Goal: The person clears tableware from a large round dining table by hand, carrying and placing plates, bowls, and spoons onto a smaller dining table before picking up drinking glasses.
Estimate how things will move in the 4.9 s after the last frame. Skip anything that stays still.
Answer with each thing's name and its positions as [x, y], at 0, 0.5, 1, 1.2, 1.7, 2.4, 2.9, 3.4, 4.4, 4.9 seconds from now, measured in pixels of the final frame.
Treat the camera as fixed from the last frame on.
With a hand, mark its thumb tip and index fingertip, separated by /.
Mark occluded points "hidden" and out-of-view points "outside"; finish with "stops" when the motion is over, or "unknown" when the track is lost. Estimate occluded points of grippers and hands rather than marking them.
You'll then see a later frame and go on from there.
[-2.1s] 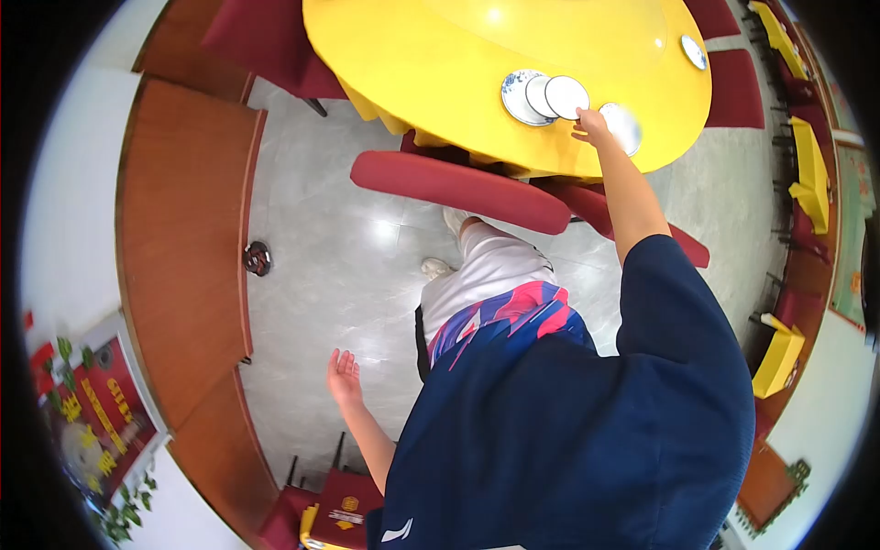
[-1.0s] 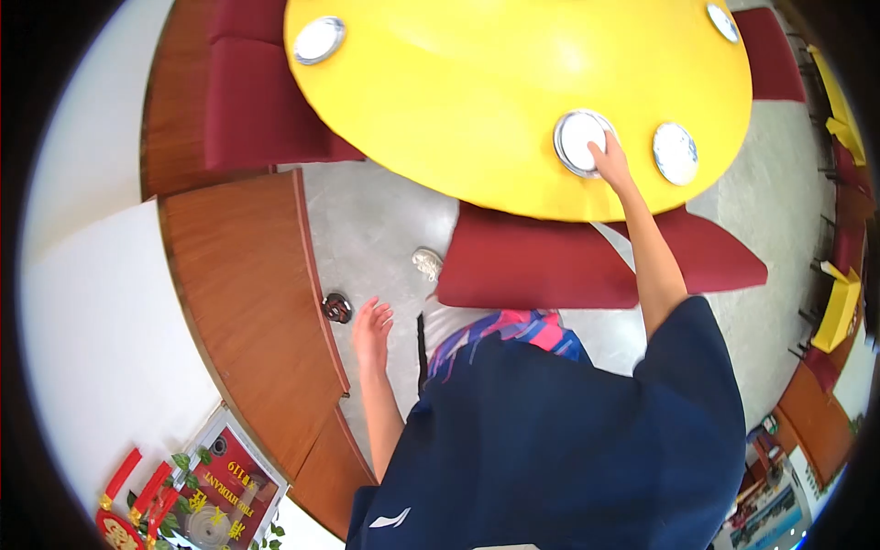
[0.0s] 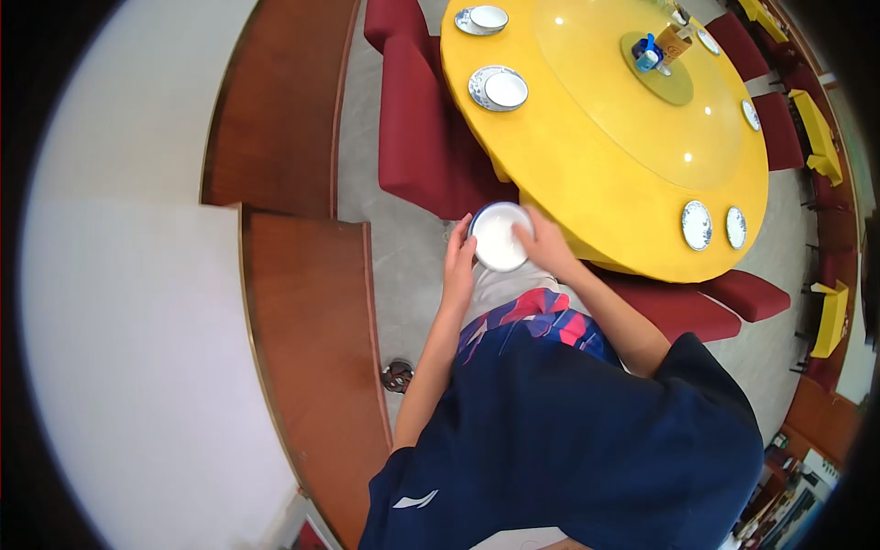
blue-rimmed white bowl: [500, 236] [514, 83] [516, 90] [523, 97] [513, 93] outside outside outside outside outside
blue-rimmed white bowl: [505, 89] [505, 89] [505, 89] [505, 89] [502, 84] [448, 2] outside outside outside outside
blue-rimmed white bowl: [488, 16] [488, 16] [488, 16] [488, 16] [488, 16] [488, 16] [489, 20] outside outside outside
left hand: [470, 236]/[468, 217] [355, 178]/[364, 174] [330, 120]/[339, 120] [325, 101]/[334, 99] [335, 67]/[344, 70] outside outside outside outside outside
right hand: [516, 226]/[519, 210] [527, 85]/[540, 80] [524, 94]/[533, 102] [528, 98]/[534, 106] [517, 91]/[525, 98] outside [487, 16]/[477, 29] outside outside outside

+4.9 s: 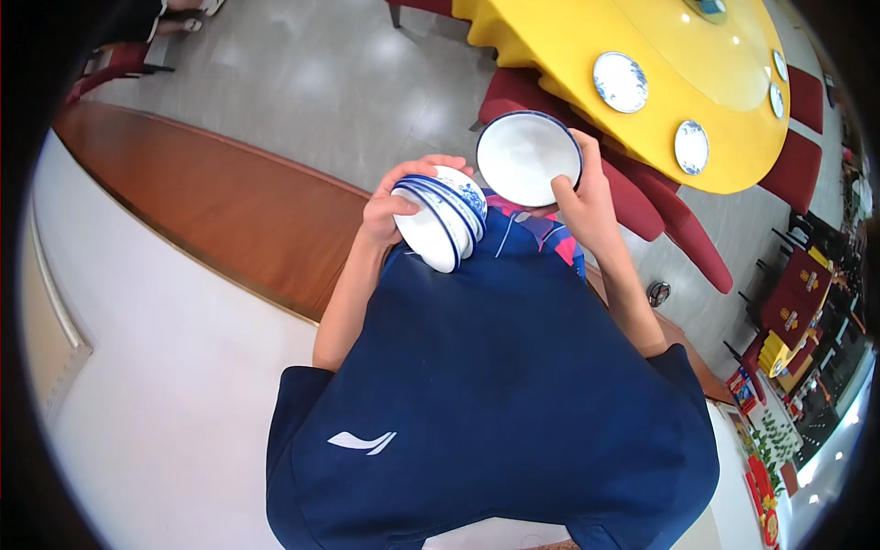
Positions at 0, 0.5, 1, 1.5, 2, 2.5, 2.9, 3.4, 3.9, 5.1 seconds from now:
blue-rimmed white bowl: [425, 228] [266, 204] [186, 75] [152, 37] hidden hidden hidden hidden hidden hidden
blue-rimmed white bowl: [439, 220] [301, 195] [216, 76] [173, 35] hidden hidden hidden hidden hidden hidden
blue-rimmed white bowl: [458, 203] [320, 173] [229, 68] [184, 29] hidden hidden hidden hidden hidden hidden
blue-rimmed white bowl: [528, 159] [349, 141] [227, 50] [182, 18] hidden hidden hidden hidden hidden hidden
left hand: [411, 211]/[433, 175] [289, 191]/[278, 161] [218, 77]/[210, 52] [180, 36]/[177, 31] unknown
right hand: [563, 180]/[559, 133] [378, 152]/[360, 106] [222, 59]/[226, 32] [165, 35]/[177, 10] unknown

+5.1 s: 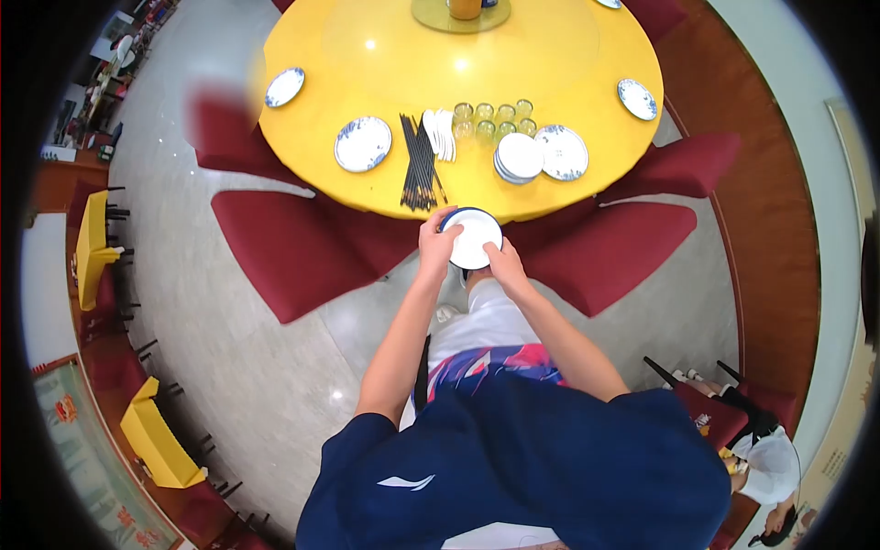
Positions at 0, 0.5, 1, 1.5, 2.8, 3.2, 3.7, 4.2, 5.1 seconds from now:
blue-rimmed white bowl: [472, 239] [472, 171] stops
blue floral white plate: [363, 144] [363, 144] [363, 144] [363, 144] [282, 106] [280, 99] [307, 95] [312, 102] [301, 27]
left hand: [461, 228]/[458, 211] [468, 168]/[462, 155] [436, 173]/[431, 155] [252, 312]/[254, 301] [188, 281]/[194, 281] [171, 242]/[176, 243] [175, 127]/[178, 129] [170, 120]/[174, 123] [206, 54]/[208, 58]
right hand: [485, 250]/[484, 239] [479, 191]/[481, 191] [476, 181]/[482, 180] [385, 203]/[392, 207] [278, 116]/[274, 125] [270, 109]/[266, 116] [288, 107]/[290, 114] [294, 107]/[299, 109] [287, 30]/[290, 33]

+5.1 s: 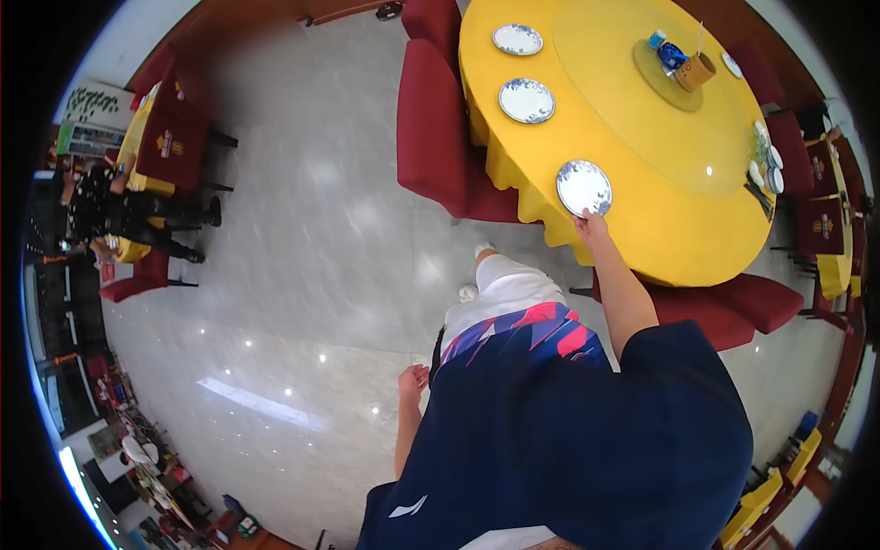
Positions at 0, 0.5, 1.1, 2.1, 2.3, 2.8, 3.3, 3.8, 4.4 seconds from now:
blue floral white plate: [584, 188] [542, 115] [531, 107] [518, 92] [521, 74] [521, 53] [527, 53] [529, 56] [533, 21]
left hand: [416, 364]/[422, 364] [356, 306]/[362, 309] [311, 270]/[317, 274] [271, 128]/[277, 131] [281, 80]/[286, 84] [308, 47]/[312, 51] [317, 33]/[321, 38] outside outside
right hand: [582, 206]/[581, 206] [545, 132]/[549, 133] [533, 121]/[540, 126] [515, 101]/[510, 105] [517, 85]/[513, 89] [516, 61]/[511, 67] [525, 63]/[522, 68] [525, 62]/[525, 72] [526, 25]/[528, 33]

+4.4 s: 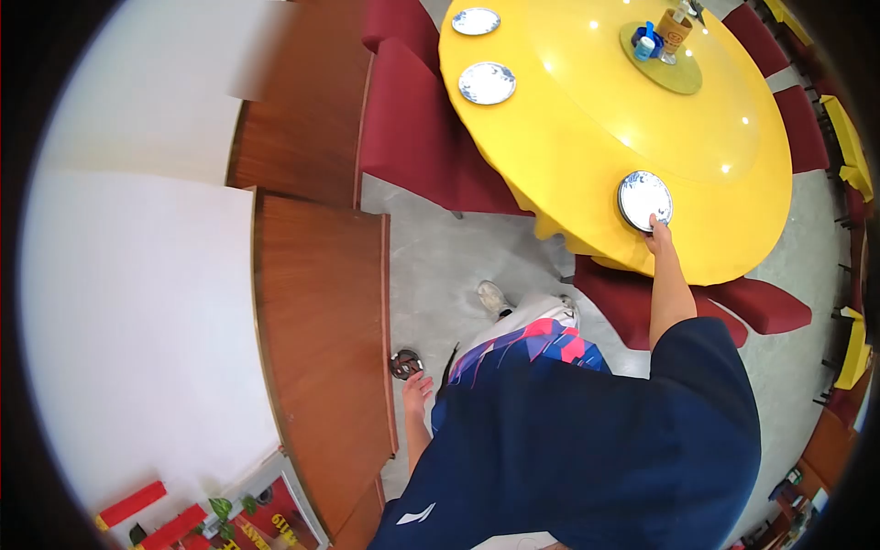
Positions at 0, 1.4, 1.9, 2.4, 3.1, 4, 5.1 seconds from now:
blue floral white plate: [645, 201] [493, 92] [494, 91] [512, 101] [497, 88] [490, 33] [480, 25]
left hand: [420, 380]/[422, 372] [340, 206]/[347, 205] [321, 152]/[328, 154] [318, 158]/[324, 161] [437, 23]/[443, 27] [491, 15]/[503, 14] [485, 20]/[495, 16]
right hand: [650, 211]/[652, 210] [496, 101]/[508, 102] [492, 100]/[502, 105] [508, 112]/[519, 116] [515, 93]/[527, 109] [495, 45]/[508, 56] [481, 30]/[493, 39]

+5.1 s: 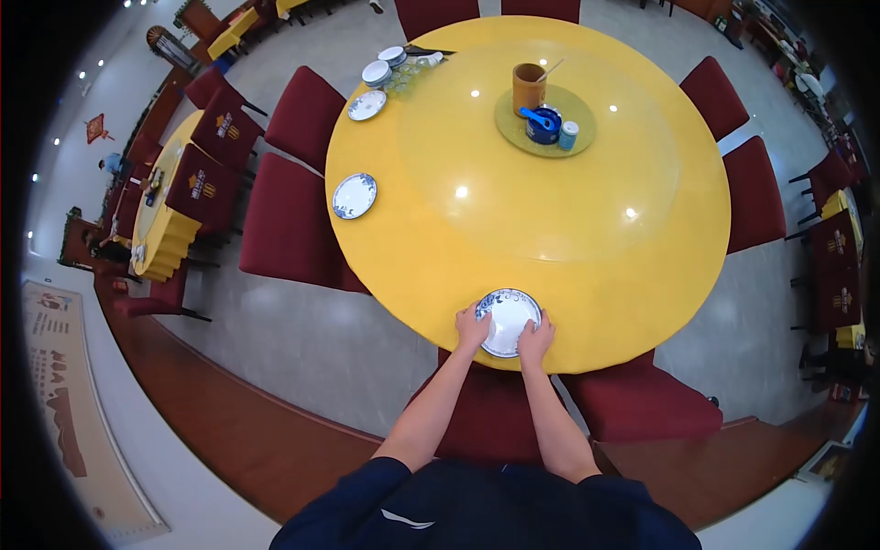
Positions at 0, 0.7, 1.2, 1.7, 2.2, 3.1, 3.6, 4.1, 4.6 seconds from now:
blue floral white plate: [506, 322] [499, 317] [427, 286] [414, 265] [381, 214] [354, 186] [352, 188] [353, 190] [356, 196]
left hand: [489, 314]/[479, 301] [482, 305]/[475, 304] [412, 275]/[411, 276] [400, 254]/[398, 255] [366, 200]/[364, 193] [349, 175]/[351, 175] [346, 176]/[351, 176] [346, 179]/[353, 178] [351, 185]/[357, 180]
right hand: [532, 322]/[545, 310] [517, 316]/[530, 309] [445, 289]/[462, 281] [429, 265]/[447, 261] [397, 219]/[413, 217] [362, 186]/[377, 185] [360, 193]/[374, 192] [362, 196]/[374, 198] [361, 201]/[374, 204]

